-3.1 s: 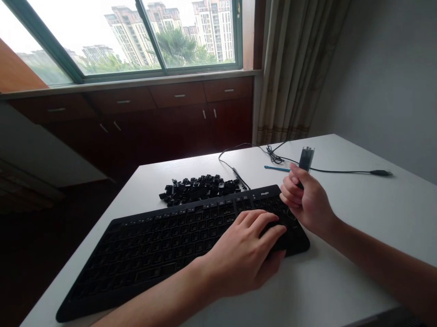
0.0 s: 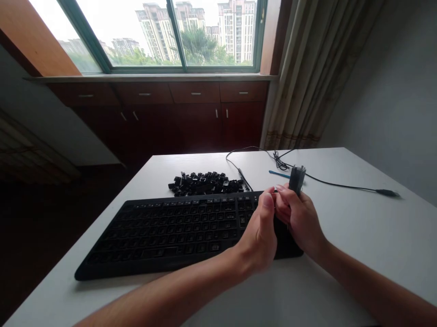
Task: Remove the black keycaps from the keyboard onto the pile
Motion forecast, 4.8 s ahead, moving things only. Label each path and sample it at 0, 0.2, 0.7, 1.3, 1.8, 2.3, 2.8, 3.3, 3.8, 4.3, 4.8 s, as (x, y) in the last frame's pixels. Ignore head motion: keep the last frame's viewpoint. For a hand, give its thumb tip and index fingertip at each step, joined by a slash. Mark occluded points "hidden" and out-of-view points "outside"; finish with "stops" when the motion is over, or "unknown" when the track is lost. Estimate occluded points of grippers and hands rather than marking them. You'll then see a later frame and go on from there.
dark grey keycap puller: (295, 185) (295, 188) (312, 193) (332, 178) (318, 176) (311, 176) (304, 177) (302, 181) (304, 192) (329, 212) (340, 201)
left hand: (267, 192)/(291, 190) (295, 206)/(289, 188) (318, 232)/(296, 203) (287, 243)/(287, 213) (254, 191)/(255, 188) (258, 202)/(257, 196) (295, 249)/(290, 224) (294, 249)/(290, 226) (302, 257)/(290, 208) (310, 260)/(301, 201) (306, 252)/(304, 217)
right hand: (277, 186)/(287, 209) (277, 189)/(287, 209) (288, 192)/(300, 218) (308, 175)/(319, 195) (298, 175)/(310, 192) (292, 176)/(303, 193) (288, 178)/(300, 194) (286, 186)/(299, 201) (284, 195)/(296, 214) (300, 207)/(308, 229) (306, 197)/(321, 220)

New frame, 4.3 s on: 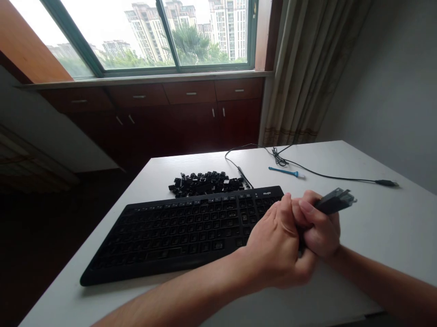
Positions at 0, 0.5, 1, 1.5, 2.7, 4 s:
dark grey keycap puller: (329, 204) (339, 194) (322, 167) (309, 170) (307, 174) (312, 210)
left hand: (313, 253)/(301, 196) (308, 245)/(305, 211) (299, 236)/(297, 226) (224, 175)/(221, 177) (290, 252)/(283, 225) (288, 248)/(281, 230)
right hand: (301, 202)/(309, 222) (306, 192)/(321, 213) (306, 167)/(316, 183) (293, 173)/(304, 187) (293, 172)/(292, 171) (302, 208)/(294, 220)

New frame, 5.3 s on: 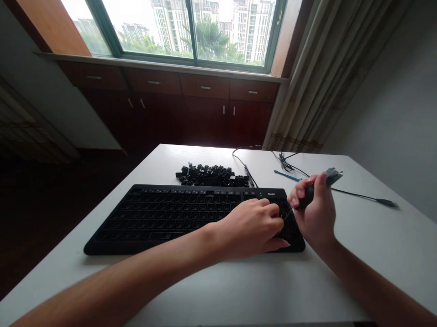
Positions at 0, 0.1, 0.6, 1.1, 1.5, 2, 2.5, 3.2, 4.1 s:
dark grey keycap puller: (317, 187) (314, 187) (314, 186) (309, 187) (307, 187) (306, 187) (306, 188) (306, 185) (296, 219)
bent metal stabilizer wire: hidden hidden (255, 232) (255, 232) (255, 232) hidden hidden (273, 233) (274, 227)
left hand: (289, 247)/(273, 234) (282, 245)/(273, 236) (232, 176)/(234, 176) (238, 185)/(238, 183) (254, 248)/(259, 225) (258, 242)/(261, 228) (261, 247)/(258, 229) (275, 231)/(268, 226) (269, 226)/(269, 225)
right hand: (327, 172)/(310, 185) (323, 172)/(307, 184) (329, 172)/(308, 173) (325, 172)/(301, 168) (323, 171)/(299, 168) (321, 170)/(298, 168) (322, 170)/(298, 168) (281, 194)/(284, 194) (286, 233)/(280, 228)

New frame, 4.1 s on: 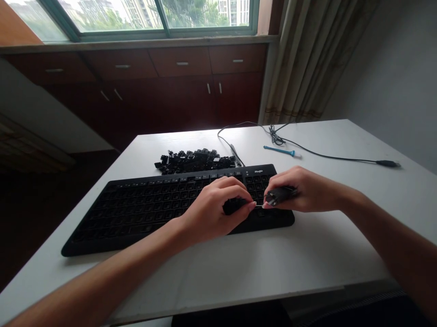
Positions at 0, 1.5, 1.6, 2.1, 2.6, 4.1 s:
dark grey keycap puller: (282, 194) (279, 197) (279, 197) (280, 198) (280, 203) (284, 176)
right hand: (271, 211)/(265, 206) (271, 210)/(273, 207) (271, 211)/(274, 207) (276, 210)/(273, 209) (280, 209)/(274, 210) (266, 189)/(282, 193)

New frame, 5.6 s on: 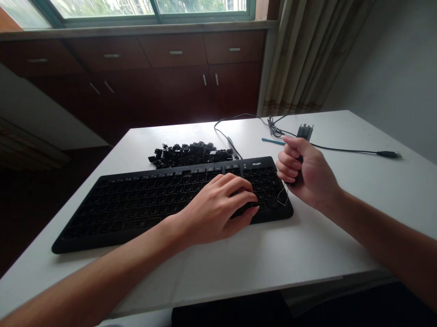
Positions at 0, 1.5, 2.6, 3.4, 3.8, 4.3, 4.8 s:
dark grey keycap puller: (300, 148) (296, 161) (296, 151) (299, 166) (291, 155) (312, 174) (283, 186)
left hand: (255, 209)/(259, 204) (254, 213)/(263, 206) (261, 225)/(276, 211) (261, 226)/(276, 215) (261, 227)/(276, 215) (261, 227)/(275, 216) (274, 224)/(274, 188)
right hand: (282, 137)/(301, 156) (269, 159)/(287, 181) (267, 158)/(292, 187) (263, 177)/(284, 202) (265, 169)/(274, 191) (267, 183)/(284, 203) (252, 188)/(266, 206)

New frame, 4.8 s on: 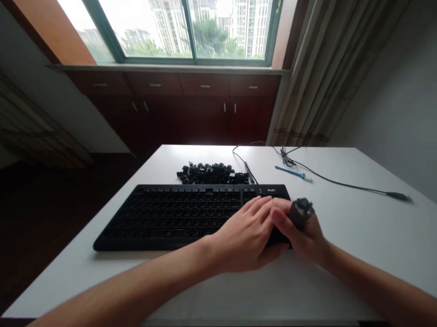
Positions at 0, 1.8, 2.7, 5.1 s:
dark grey keycap puller: (299, 214) hidden (320, 191) (283, 178)
black keyboard: (201, 216) (201, 216) (201, 216) (216, 219)
left hand: (289, 250)/(288, 215) (289, 233)/(292, 214) (209, 163)/(211, 162) unknown

